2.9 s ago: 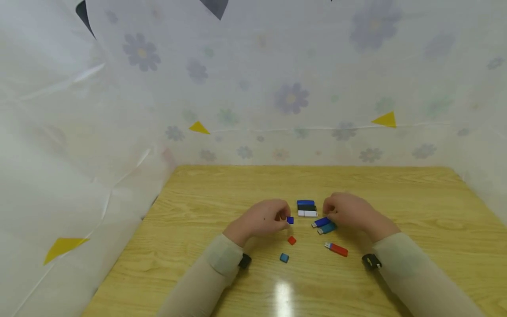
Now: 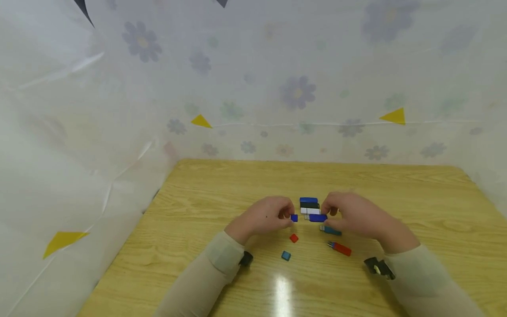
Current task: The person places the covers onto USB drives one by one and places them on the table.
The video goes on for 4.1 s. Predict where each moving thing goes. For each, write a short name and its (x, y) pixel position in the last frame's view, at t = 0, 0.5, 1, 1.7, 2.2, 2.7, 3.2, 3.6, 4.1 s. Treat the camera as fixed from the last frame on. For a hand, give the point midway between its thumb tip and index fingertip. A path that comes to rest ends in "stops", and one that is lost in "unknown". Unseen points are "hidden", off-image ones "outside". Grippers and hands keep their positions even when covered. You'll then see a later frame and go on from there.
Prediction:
dark blue USB drive: (316, 217) (312, 223) (311, 217) (308, 213) (307, 210) (306, 214) (313, 214) stops
dark blue USB cap: (295, 217) (298, 221) (298, 219) (297, 215) (296, 211) (296, 213) (304, 213) stops
left hand: (295, 221) (299, 224) (298, 224) (298, 219) (298, 216) (297, 216) (295, 210) stops
right hand: (326, 219) (322, 225) (321, 221) (316, 215) (315, 212) (316, 218) (323, 217) stops

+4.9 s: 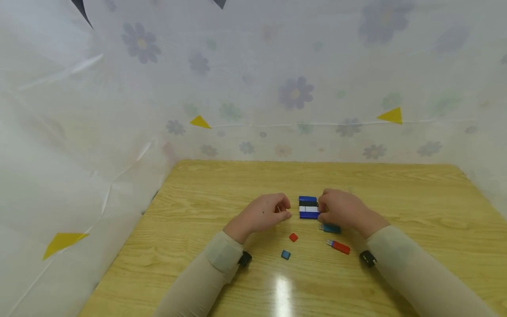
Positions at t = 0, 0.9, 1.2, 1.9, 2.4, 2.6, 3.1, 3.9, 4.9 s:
red USB cap: (293, 237) (293, 237) (293, 237) (294, 235) (295, 231) (296, 227) stops
left hand: (292, 213) (291, 224) (289, 233) (292, 238) (295, 233) stops
right hand: (323, 217) (331, 213) (331, 214) (332, 215) (333, 217) (335, 217) (343, 234) (348, 251) (348, 241)

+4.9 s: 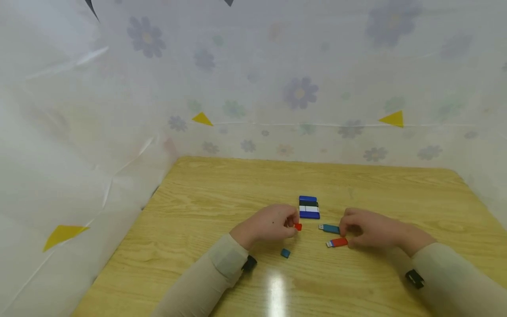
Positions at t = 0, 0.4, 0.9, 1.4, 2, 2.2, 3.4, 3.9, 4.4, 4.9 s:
red USB drive: (338, 242) (337, 241) (335, 231) (323, 217) (314, 220) (313, 219) (313, 215) (312, 215) (319, 219) (317, 226)
red USB cap: (299, 226) (299, 227) (299, 224) (300, 223) (302, 223) (301, 222) (302, 218) (302, 214) (311, 220) (309, 228)
left hand: (298, 229) (298, 230) (298, 228) (300, 228) (301, 228) (301, 227) (303, 223) (302, 218) stops
right hand: (348, 241) (346, 241) (343, 229) (331, 215) (322, 217) (321, 217) (321, 218) (323, 218) (328, 219) (327, 226)

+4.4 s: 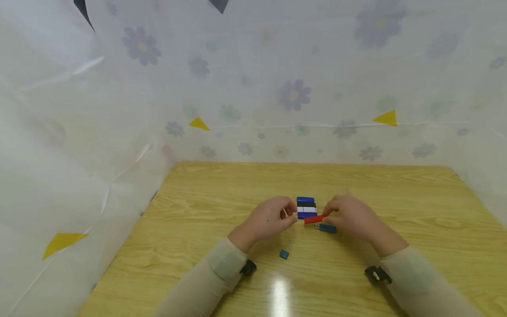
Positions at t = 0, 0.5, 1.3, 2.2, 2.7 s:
left hand: (299, 217) (299, 219) (299, 221) (295, 223) (285, 252)
right hand: (325, 220) (324, 227) (322, 224) (334, 217) (338, 214)

